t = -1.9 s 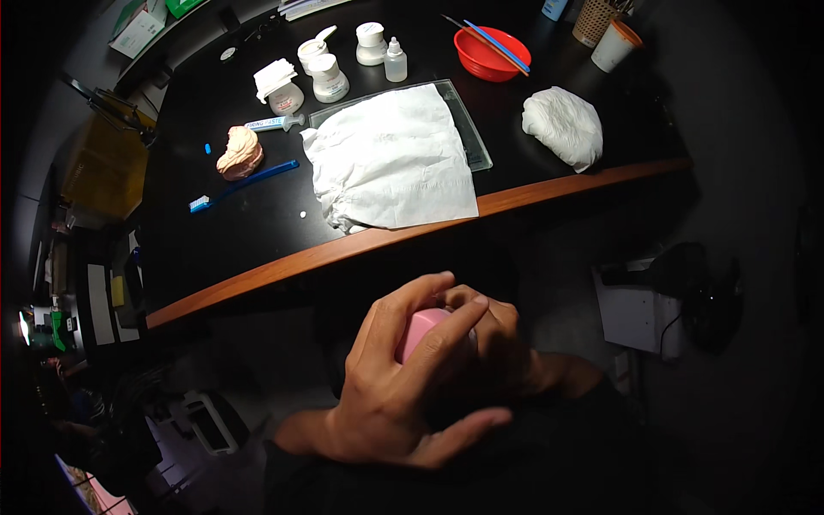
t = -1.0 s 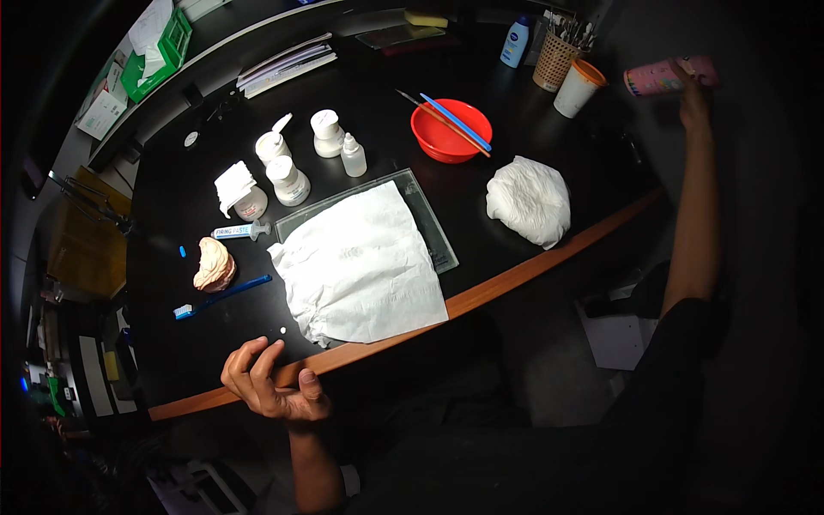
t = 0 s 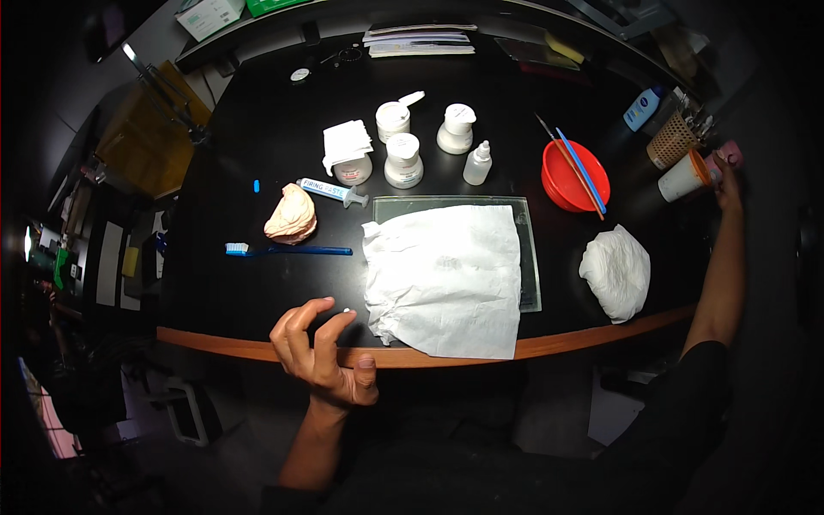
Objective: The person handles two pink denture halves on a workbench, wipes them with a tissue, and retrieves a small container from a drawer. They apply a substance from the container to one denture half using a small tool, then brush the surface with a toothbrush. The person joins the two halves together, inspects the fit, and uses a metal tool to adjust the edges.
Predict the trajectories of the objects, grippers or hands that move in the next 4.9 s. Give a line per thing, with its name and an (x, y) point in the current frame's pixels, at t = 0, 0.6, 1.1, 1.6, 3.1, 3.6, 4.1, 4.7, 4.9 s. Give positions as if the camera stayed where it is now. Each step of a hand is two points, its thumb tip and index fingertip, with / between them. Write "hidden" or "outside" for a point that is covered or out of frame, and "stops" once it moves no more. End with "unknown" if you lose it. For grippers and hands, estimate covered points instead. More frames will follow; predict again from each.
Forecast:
left hand: (374, 350)/(345, 314) (376, 345)/(352, 302) (372, 340)/(345, 288) unknown
right hand: (710, 150)/(712, 154) (776, 260)/(775, 247) outside outside unknown

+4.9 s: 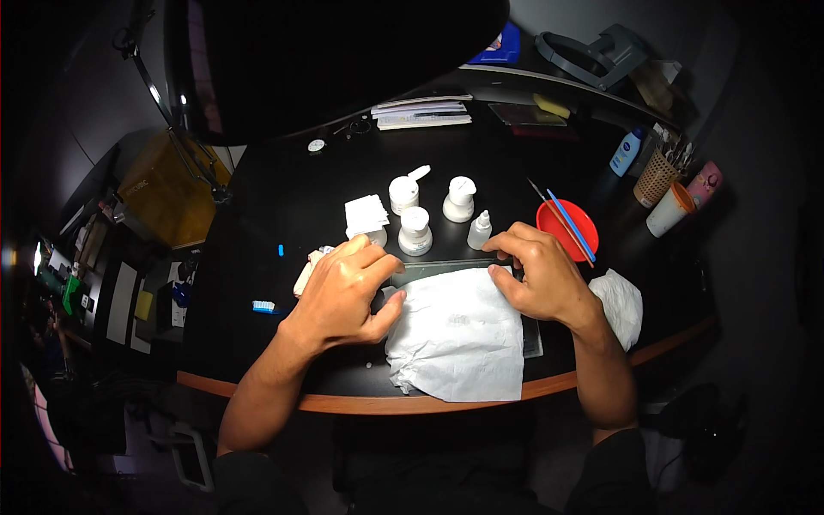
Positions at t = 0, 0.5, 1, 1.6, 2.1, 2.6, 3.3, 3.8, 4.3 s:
flat white tissue sheet: (456, 335) (460, 337) (448, 321) (462, 324) (465, 314) (458, 319) (456, 340) stops
left hand: (391, 296)/(393, 276) (397, 305)/(409, 279) (397, 268)/(401, 258) (398, 288)/(396, 275) (389, 288)/(390, 274) (400, 374)/(407, 363) (363, 328)/(338, 324) (301, 279)/(294, 262) (311, 301)/(329, 260)
right hand: (497, 270)/(491, 250) (508, 274)/(497, 269) (487, 282)/(491, 267) (510, 321)/(528, 308) (517, 308)/(528, 298) (502, 374)/(508, 355) (499, 369)/(515, 350) (464, 307)/(478, 304) (465, 308)/(479, 308)

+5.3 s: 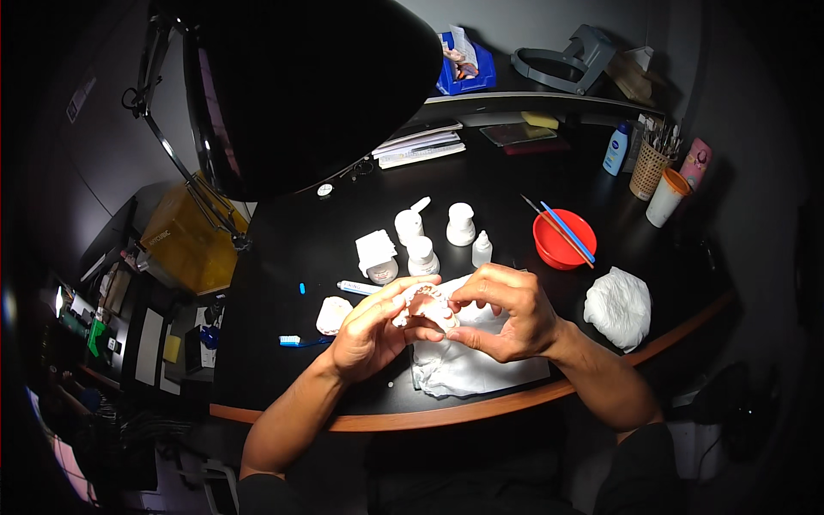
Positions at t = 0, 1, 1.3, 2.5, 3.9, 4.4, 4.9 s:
pink horseshoe-shaped dental cast: (426, 309) (427, 316) (434, 315) (431, 337) (334, 276) (239, 264) (236, 267)
left hand: (401, 297)/(439, 283) (416, 340)/(440, 290) (428, 343)/(444, 294) (419, 301)/(446, 325) (290, 253)/(340, 256) (213, 252)/(255, 240) (221, 245)/(257, 237)
right hand: (454, 333)/(454, 300) (460, 322)/(453, 305) (459, 324)/(456, 311) (454, 325)/(451, 321) (495, 266)/(504, 269) (480, 281)/(483, 277) (418, 334)/(400, 330)

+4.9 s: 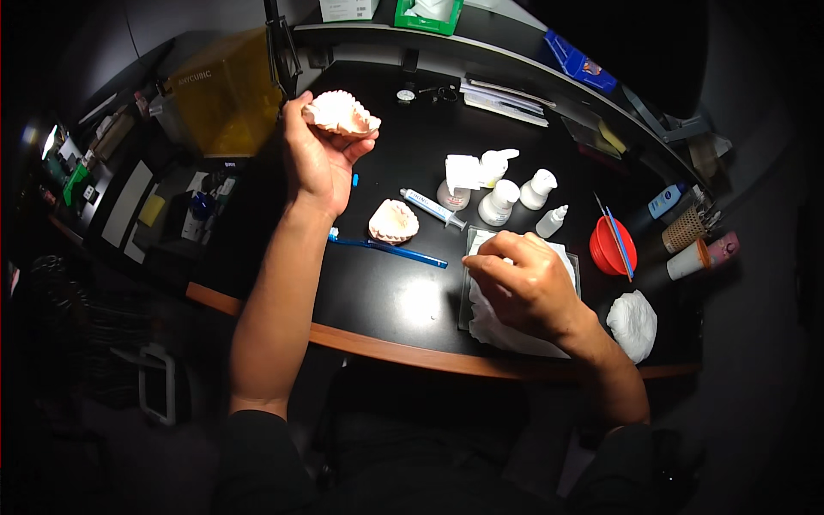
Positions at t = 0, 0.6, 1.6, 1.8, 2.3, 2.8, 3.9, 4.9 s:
pink horseshoe-shaped dental cast: (341, 115) (364, 118) (423, 133) (410, 137) (433, 131) hidden hidden (474, 156)
left hand: (300, 92)/(344, 103) (325, 89)/(368, 101) (402, 90)/(437, 122) (386, 94)/(416, 124) (399, 124)/(423, 152) (383, 137)/(408, 168) (397, 144)/(421, 178) (436, 112)/(487, 149)
right hand: (482, 275)/(472, 263) (456, 322)/(445, 317) (469, 323)/(469, 307) (459, 285)/(446, 286) (198, 355)/(185, 355) (169, 387)/(167, 390) (167, 366)/(138, 361) (561, 231)/(559, 226)

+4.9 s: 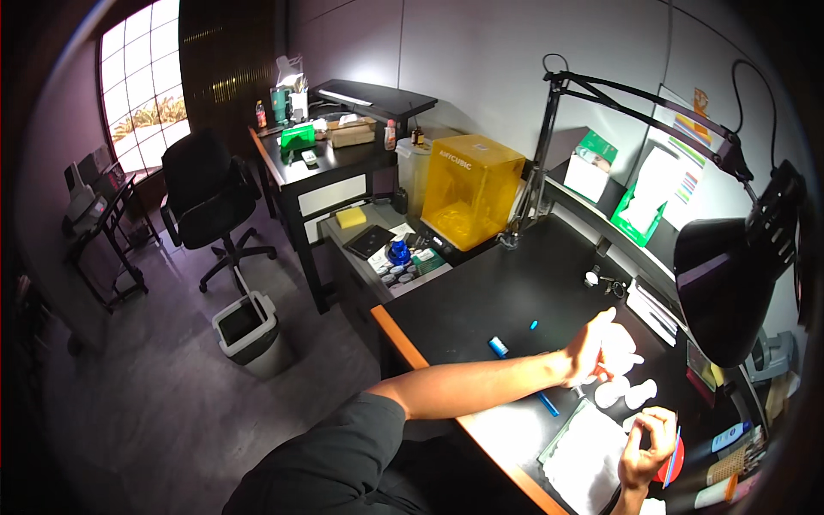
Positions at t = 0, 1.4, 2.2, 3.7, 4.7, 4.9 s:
pink horseshoe-shaped dental cast: (617, 348) (604, 387) (549, 295) (560, 319) stops
firing paste syringe: (575, 377) (575, 377) (575, 377) (572, 372) (599, 423) (610, 418)
small blue syringe cap: (533, 324) (533, 324) (533, 324) (561, 350) (579, 400) (585, 387)
left hand: (610, 306)/(626, 346) (594, 402)/(612, 364) (554, 308)/(551, 281) (558, 348)/(564, 341) (580, 399)/(588, 394) (582, 391)/(591, 386)
right hand: (640, 424)/(641, 419) (605, 431)/(610, 421) (609, 435)/(611, 429) (603, 439)/(604, 432) (590, 429)/(607, 409) (605, 429)/(614, 417)

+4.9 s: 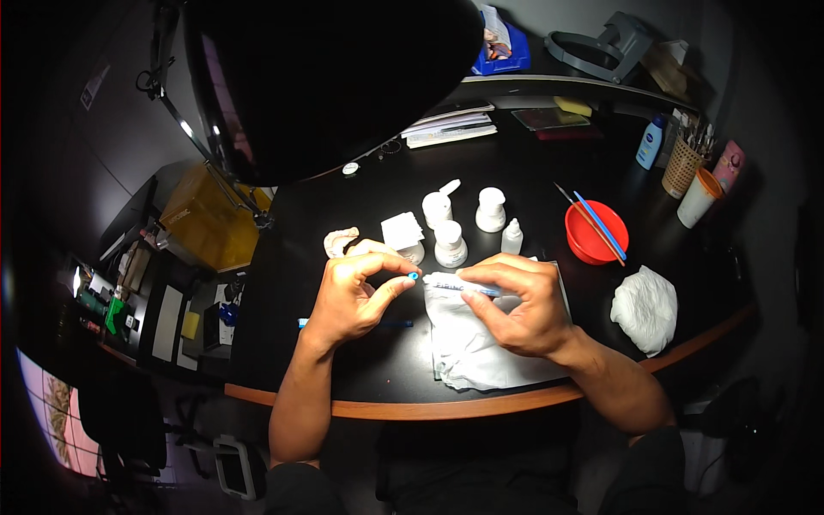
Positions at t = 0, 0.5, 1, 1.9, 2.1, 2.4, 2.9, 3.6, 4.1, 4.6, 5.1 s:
firing paste syringe: (458, 286) (446, 289) (453, 292) (397, 277) (397, 277) (397, 277) (397, 277) (397, 277) hidden hidden hidden
small blue syringe cap: (413, 276) (419, 289) (427, 289) (372, 261) stops
gray cabinet drawer: hidden hidden hidden hidden (207, 369) (207, 369) (239, 362) (235, 396) (241, 407) (259, 407) (259, 407)
left hand: (408, 286)/(411, 273) (415, 295)/(419, 284) (420, 302)/(424, 284) (338, 248)/(333, 239) (231, 342)/(235, 337) (249, 370)/(256, 373) (295, 350)/(295, 356) (287, 425)/(272, 432) (273, 454)/(248, 453) (289, 442)/(289, 436) (299, 448)/(299, 441)
right hand: (469, 297)/(464, 279) (473, 300)/(460, 288) (469, 296)/(465, 290) (485, 281)/(467, 260) (509, 265)/(493, 249) (536, 244)/(522, 237) (593, 196)/(585, 189) (625, 166)/(621, 157) (645, 157)/(642, 148) (616, 172)/(627, 171) (615, 180)/(624, 176)

